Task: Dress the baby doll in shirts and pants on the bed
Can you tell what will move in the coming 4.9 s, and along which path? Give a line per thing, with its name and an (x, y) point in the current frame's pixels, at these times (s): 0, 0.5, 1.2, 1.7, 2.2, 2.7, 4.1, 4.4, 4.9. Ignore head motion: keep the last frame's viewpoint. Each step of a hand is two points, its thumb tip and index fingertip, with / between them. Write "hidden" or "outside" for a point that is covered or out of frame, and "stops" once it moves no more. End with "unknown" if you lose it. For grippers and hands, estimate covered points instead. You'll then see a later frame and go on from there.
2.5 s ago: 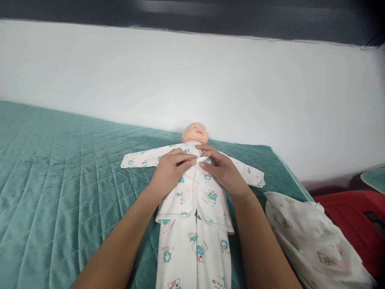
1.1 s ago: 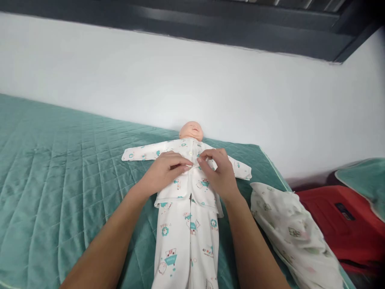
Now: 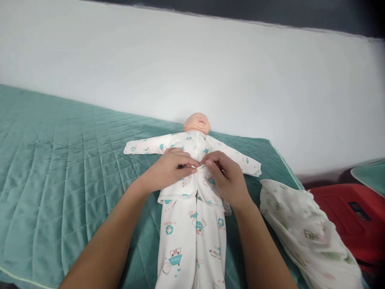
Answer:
white printed baby shirt: (196, 166) (198, 169) (200, 167) (199, 167) (193, 166) (189, 164) (179, 162) stops
left hand: (197, 168)/(201, 172) (197, 169)/(201, 173) (200, 169)/(197, 172) (195, 163)/(201, 164) (185, 162)/(195, 163) (154, 143)/(159, 142) (135, 127)/(134, 127) (152, 137)/(152, 141) (132, 125)/(133, 124)
right hand: (208, 161)/(205, 165) (208, 161)/(204, 169) (207, 167)/(201, 167) (215, 157)/(211, 159) (240, 158)/(236, 160) (219, 151)/(219, 146) (179, 156)/(179, 150) (180, 157)/(177, 151) (180, 156)/(176, 152)

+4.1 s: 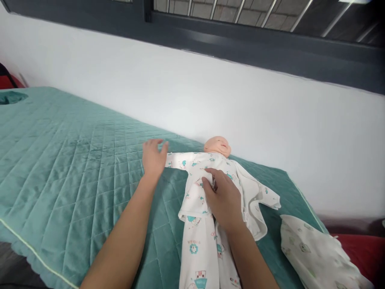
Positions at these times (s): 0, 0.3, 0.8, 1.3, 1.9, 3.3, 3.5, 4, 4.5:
baby doll: (211, 170) (211, 170) (211, 170) (211, 170) (211, 170) (208, 181) (208, 182) (210, 182) (222, 184)
white printed baby shirt: (203, 183) (203, 183) (204, 182) (205, 183) (181, 186) (179, 182) (179, 188) (180, 189) (185, 184)
left hand: (166, 143)/(163, 143) (175, 153)/(174, 156) (167, 143)/(169, 142) (163, 140)/(164, 153) (183, 149)/(183, 151) (182, 147)/(185, 147) (187, 161)/(188, 151) (184, 160)/(183, 159) (174, 158)/(173, 162)
right hand: (207, 178)/(205, 171) (207, 179)/(203, 172) (207, 179)/(202, 173) (209, 179)/(205, 173) (188, 176)/(179, 170) (191, 159)/(192, 154) (191, 160)/(192, 154) (191, 164)/(192, 161) (203, 160)/(198, 157)

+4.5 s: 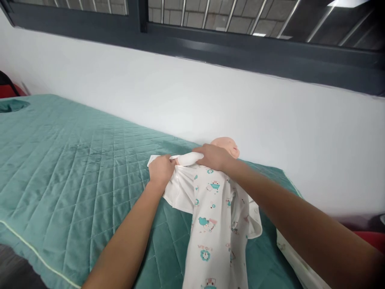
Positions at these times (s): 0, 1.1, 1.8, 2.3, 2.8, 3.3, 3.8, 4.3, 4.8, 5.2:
baby doll: (217, 183) (215, 181) (215, 184) (214, 187) (205, 179) (195, 174) (196, 170) (196, 173) (207, 178) (204, 176)
white printed baby shirt: (182, 185) (194, 193) (273, 217) (272, 219) (270, 218) (267, 215) (261, 208) (262, 211) (262, 201) (262, 201)
white printed baby pants: (217, 230) (217, 230) (217, 230) (217, 230) (217, 230) (217, 230) (217, 230) (217, 230) (217, 230) (207, 227)
left hand: (171, 159)/(171, 163) (183, 161)/(186, 158) (241, 183)/(243, 182) (250, 182)/(243, 182) (239, 183)/(240, 177) (235, 183)/(236, 178) (233, 168)/(233, 165) (237, 175)/(238, 167) (197, 165)/(194, 159) (193, 166)/(189, 161)
right hand: (199, 160)/(194, 158) (242, 176)/(240, 169) (254, 182)/(251, 175) (253, 181)/(250, 182) (255, 183)/(250, 182) (255, 183)/(249, 184) (257, 183)/(253, 178) (259, 182)/(253, 176) (262, 182)/(264, 171) (226, 176)/(223, 169)

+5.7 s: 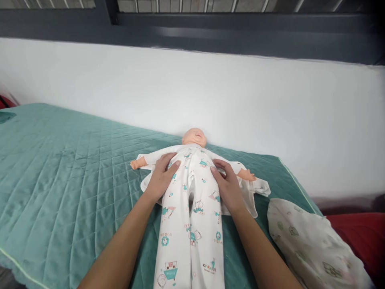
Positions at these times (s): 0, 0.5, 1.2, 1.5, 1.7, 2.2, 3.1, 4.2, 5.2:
baby doll: (192, 169) (193, 166) (193, 166) (194, 166) (194, 166) (194, 166) (193, 171) (196, 178) (196, 178)
white printed baby pants: (191, 219) (191, 207) (192, 210) (191, 209) (192, 209) (193, 209) (189, 247) outside (190, 274)
left hand: (178, 161)/(178, 153) (181, 161)/(182, 151) (181, 162)/(183, 152) (182, 162)/(184, 152) (183, 163)/(184, 152) (183, 162)/(183, 153) (190, 163)/(191, 162) (165, 198)/(164, 198) (175, 175)/(177, 175)
right hand: (212, 167)/(214, 161) (210, 150)/(207, 152) (216, 153)/(213, 155) (206, 148)/(203, 152) (204, 148)/(203, 152) (210, 148)/(207, 152) (201, 172)/(203, 158) (217, 204)/(221, 214) (214, 193)/(215, 189)

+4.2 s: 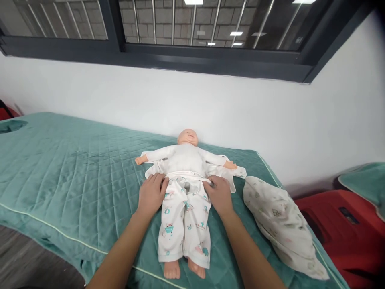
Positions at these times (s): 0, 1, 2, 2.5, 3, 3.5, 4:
white printed baby pants: (185, 218) (187, 200) (184, 212) (183, 215) (182, 233) outside hidden
left hand: (167, 178)/(166, 180) (174, 163)/(175, 164) (176, 203)/(171, 201) (175, 216)/(173, 196) (170, 253)/(177, 216) outside unknown
right hand: (205, 181)/(208, 187) (203, 173)/(204, 171) (198, 191)/(204, 201) (189, 237)/(194, 228) (185, 253)/(195, 242) outside unknown

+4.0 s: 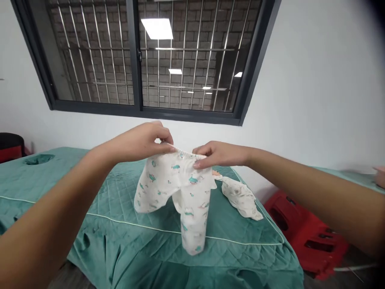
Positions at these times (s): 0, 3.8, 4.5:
white printed baby shirt: (213, 180) (213, 180) (189, 178)
white printed baby pants: (179, 186) (160, 199) (163, 204)
left hand: (175, 147)/(169, 150) (126, 160)/(126, 165) (162, 187)/(162, 185)
right hand: (196, 166)/(197, 169) (155, 153)/(160, 157) (190, 165)/(188, 167)

